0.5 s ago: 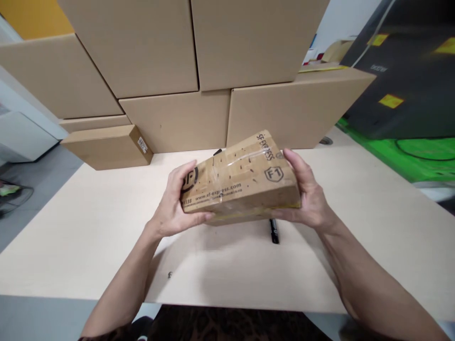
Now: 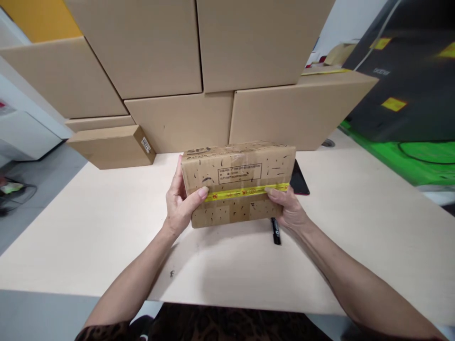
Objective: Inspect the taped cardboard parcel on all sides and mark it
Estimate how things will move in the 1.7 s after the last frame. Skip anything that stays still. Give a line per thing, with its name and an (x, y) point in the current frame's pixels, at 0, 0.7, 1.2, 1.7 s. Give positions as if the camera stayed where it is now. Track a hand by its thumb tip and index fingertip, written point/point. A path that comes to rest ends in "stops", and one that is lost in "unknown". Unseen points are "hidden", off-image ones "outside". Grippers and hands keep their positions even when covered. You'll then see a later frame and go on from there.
cardboard parcel with yellow tape: (238, 186) (242, 171) (237, 173) (229, 173)
left hand: (204, 193)/(187, 157) (200, 190)/(198, 163) (205, 185)/(201, 165) (188, 174)/(194, 166)
right hand: (265, 188)/(260, 161) (270, 172)/(262, 172) (289, 164)/(253, 165) (269, 177)/(257, 159)

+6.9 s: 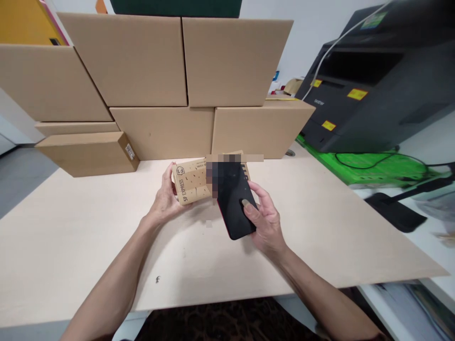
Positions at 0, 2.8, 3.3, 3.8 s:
smartphone with red edges: (236, 200) (261, 179) (258, 174) (258, 174)
right hand: (243, 202)/(245, 184) (261, 179)/(268, 182) (273, 191)/(278, 186) (248, 194)/(252, 174)

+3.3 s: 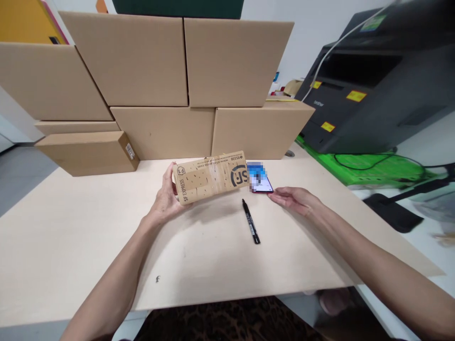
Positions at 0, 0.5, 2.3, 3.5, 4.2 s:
cardboard parcel with yellow tape: hidden (211, 172) (227, 168) (230, 179) (219, 180)
right hand: (273, 191)/(278, 186) (248, 194)/(252, 174) (258, 178)/(247, 165) (265, 169)/(254, 169) (255, 195)/(258, 164)

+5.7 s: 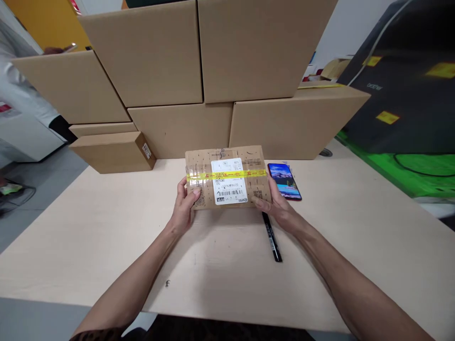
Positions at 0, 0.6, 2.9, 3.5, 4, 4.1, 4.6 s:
cardboard parcel with yellow tape: (227, 178) (233, 191) (227, 187) (232, 191) (235, 199) (234, 195) (234, 201)
left hand: (199, 187)/(192, 178) (199, 194)/(199, 176) (200, 189)/(207, 180) (184, 182)/(199, 170) (191, 188)/(190, 175) (190, 182)/(192, 169) (188, 185)/(190, 181)
right hand: (263, 190)/(257, 168) (261, 202)/(258, 168) unknown

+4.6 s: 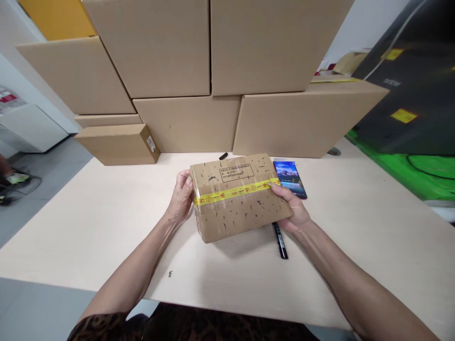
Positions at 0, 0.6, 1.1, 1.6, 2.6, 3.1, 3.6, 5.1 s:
cardboard parcel with yellow tape: (238, 196) (241, 183) (238, 191) (235, 193) (227, 192) (207, 175) (209, 175) (237, 172)
black marker pen: (280, 240) (280, 240) (280, 240) (280, 240) (274, 231) (272, 228) (264, 168) hidden
left hand: (193, 179)/(194, 175) (210, 190)/(206, 165) (210, 199)/(208, 168) (182, 170)/(201, 169) (199, 178)/(201, 178) (184, 169)/(179, 168) (188, 172)/(181, 168) (210, 190)/(201, 174)
right hand: (267, 186)/(264, 187) (268, 182)/(263, 181) (269, 198)/(267, 165) unknown

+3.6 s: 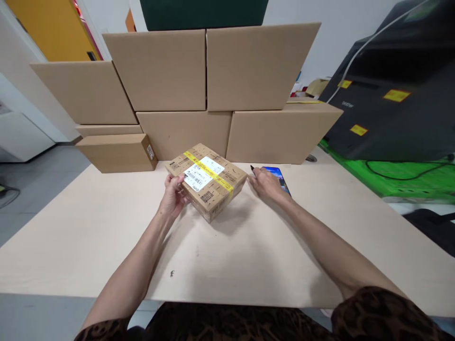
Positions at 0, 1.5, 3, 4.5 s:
cardboard parcel with yellow tape: (207, 179) (232, 176) (225, 183) (240, 180)
left hand: (188, 176)/(180, 173) (208, 192)/(199, 178) (188, 177)/(191, 167) (190, 179)/(204, 169)
right hand: (249, 176)/(249, 174) (260, 179)/(259, 172) (254, 200)/(247, 170) (270, 181)/(273, 168)

